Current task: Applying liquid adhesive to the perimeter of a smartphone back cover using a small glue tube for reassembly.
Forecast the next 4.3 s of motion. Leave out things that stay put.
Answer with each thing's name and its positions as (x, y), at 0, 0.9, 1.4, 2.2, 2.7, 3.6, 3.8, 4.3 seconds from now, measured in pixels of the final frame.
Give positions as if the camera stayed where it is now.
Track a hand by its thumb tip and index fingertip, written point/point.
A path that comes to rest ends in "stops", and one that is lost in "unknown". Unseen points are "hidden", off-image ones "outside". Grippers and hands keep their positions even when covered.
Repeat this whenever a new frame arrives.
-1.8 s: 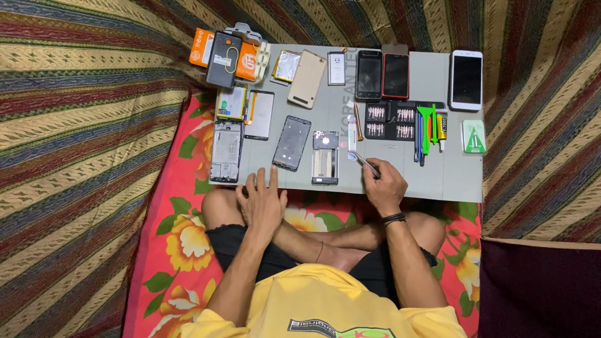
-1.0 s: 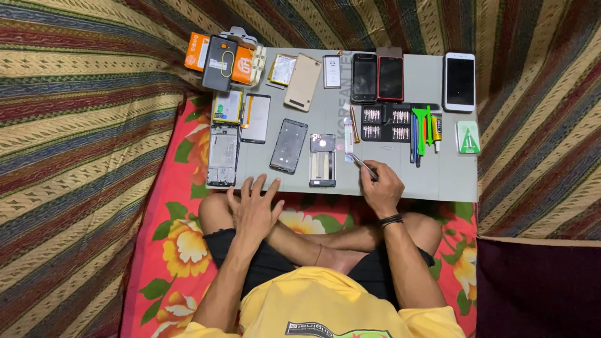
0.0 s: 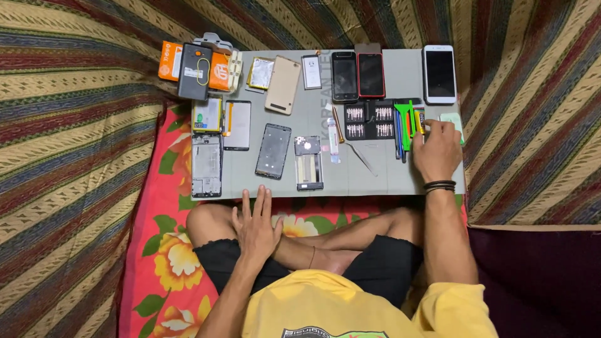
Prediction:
yellow glue tube: (419, 122) (453, 102) (296, 180) (334, 220) (334, 231) (330, 229) stops
left hand: (282, 216)/(270, 189) (278, 216)/(267, 191) (306, 189)/(308, 191) (317, 213)/(315, 210) (326, 227)/(313, 231) (317, 216)/(313, 220) (317, 220)/(316, 219) (315, 224)/(317, 218)
right hand: (420, 135)/(427, 125) (457, 123)/(464, 116) (310, 204)/(309, 191) (334, 228)/(332, 219) (324, 240)/(325, 239) (319, 235)/(322, 230) stops

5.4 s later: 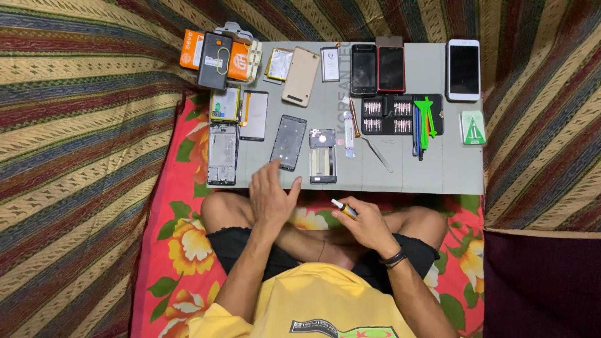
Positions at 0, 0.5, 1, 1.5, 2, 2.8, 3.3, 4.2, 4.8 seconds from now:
yellow glue tube: (349, 211) (349, 211) (349, 211) (351, 211) (349, 210) (357, 192) (352, 185) (364, 161) (364, 161)
small white glue cap: (337, 203) (337, 203) (338, 203) (339, 203) (338, 203) (345, 184) (335, 180) (285, 142) (294, 137)
dark phone screen panel: (288, 142) (286, 141) (266, 127) (250, 112) stops
left hand: (299, 179)/(280, 159) (294, 163)/(267, 134) (273, 151)/(245, 126) (262, 135)/(231, 115) (274, 130)/(237, 111) (338, 174)/(337, 160) (333, 174)/(334, 174) (289, 146)/(284, 140) (296, 140)/(293, 137)
right hand: (336, 216)/(336, 208) (336, 216)/(336, 208) (336, 215)/(337, 209) (338, 216)/(338, 208) (336, 216)/(337, 208) (341, 198)/(343, 188) (341, 191)/(341, 183) (351, 159)/(353, 156) (351, 158)/(353, 155)

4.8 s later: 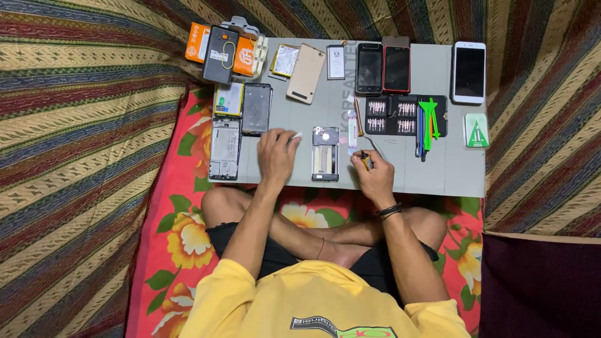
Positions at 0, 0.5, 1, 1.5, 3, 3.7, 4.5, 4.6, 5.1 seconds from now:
yellow glue tube: (366, 161) (366, 163) (364, 162) (385, 154) (341, 204) (379, 158) stops
gold phone back cover: (306, 72) (307, 72) (307, 69) (333, 101) (306, 183) (357, 129) stops
left hand: (298, 139)/(296, 136) (306, 103)/(299, 93) (294, 86)/(293, 79) (317, 129)/(316, 122) (324, 212)/(317, 213) (267, 163)/(269, 159) (250, 99)/(248, 99) (252, 98)/(249, 98) (339, 155)/(345, 156)
right hand: (354, 158)/(356, 155) (355, 157)/(356, 156) (354, 157)/(355, 157) (372, 148)/(367, 146) (326, 204)/(325, 207) (367, 151)/(366, 154) stops

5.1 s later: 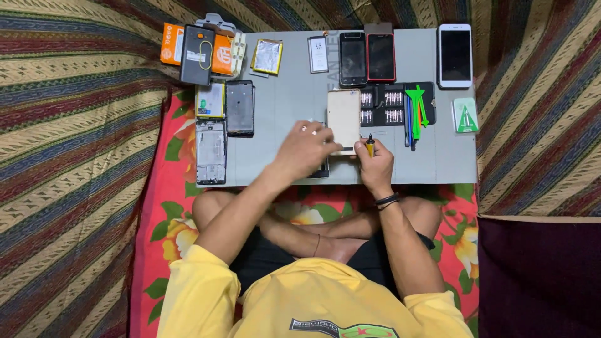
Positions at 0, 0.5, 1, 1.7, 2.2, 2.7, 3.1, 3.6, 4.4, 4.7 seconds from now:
gold phone back cover: (344, 122) (341, 125) (342, 124) (342, 123) (343, 124) (341, 130) (340, 131) (337, 131) stops
left hand: (328, 150)/(334, 151) (335, 154)/(338, 157) (339, 153)/(338, 152) (227, 103)/(228, 102) (254, 97)/(254, 92) (320, 89)/(340, 94) (320, 92)/(343, 98) (333, 101)/(321, 89) (343, 123)/(339, 117) (343, 122)/(336, 123)

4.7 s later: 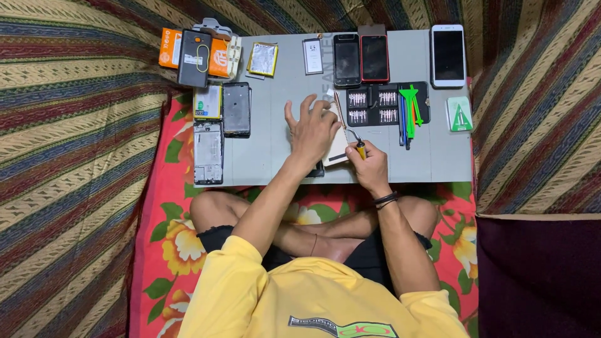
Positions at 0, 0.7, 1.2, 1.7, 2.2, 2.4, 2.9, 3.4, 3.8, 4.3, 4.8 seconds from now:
yellow glue tube: (362, 151) (363, 150) (365, 147) (364, 146) (368, 151) (361, 165) (365, 175) (382, 162) (354, 167) (355, 177) (356, 175)
gold phone back cover: (332, 133) (333, 134) (331, 130) (331, 129) (333, 131) (317, 147) (311, 158) (322, 162) (332, 165) stops
left hand: (339, 123)/(333, 124) (334, 122)/(331, 123) (236, 105)/(234, 106) (225, 105)/(225, 104) (280, 131)/(271, 113) (279, 134)/(323, 120) (271, 138)/(324, 132) (288, 137)/(336, 137) (297, 146)/(338, 146) (305, 145)/(346, 147) (305, 144)/(348, 146)
right hand: (347, 150)/(348, 149) (349, 149)/(349, 150) (350, 146)/(350, 147) (352, 144)/(351, 146) (354, 148)/(350, 151) (346, 163)/(340, 165) (373, 179)/(364, 145) (383, 167)/(392, 155) (357, 169)/(359, 155) (348, 173)/(341, 161) (359, 169)/(345, 162)

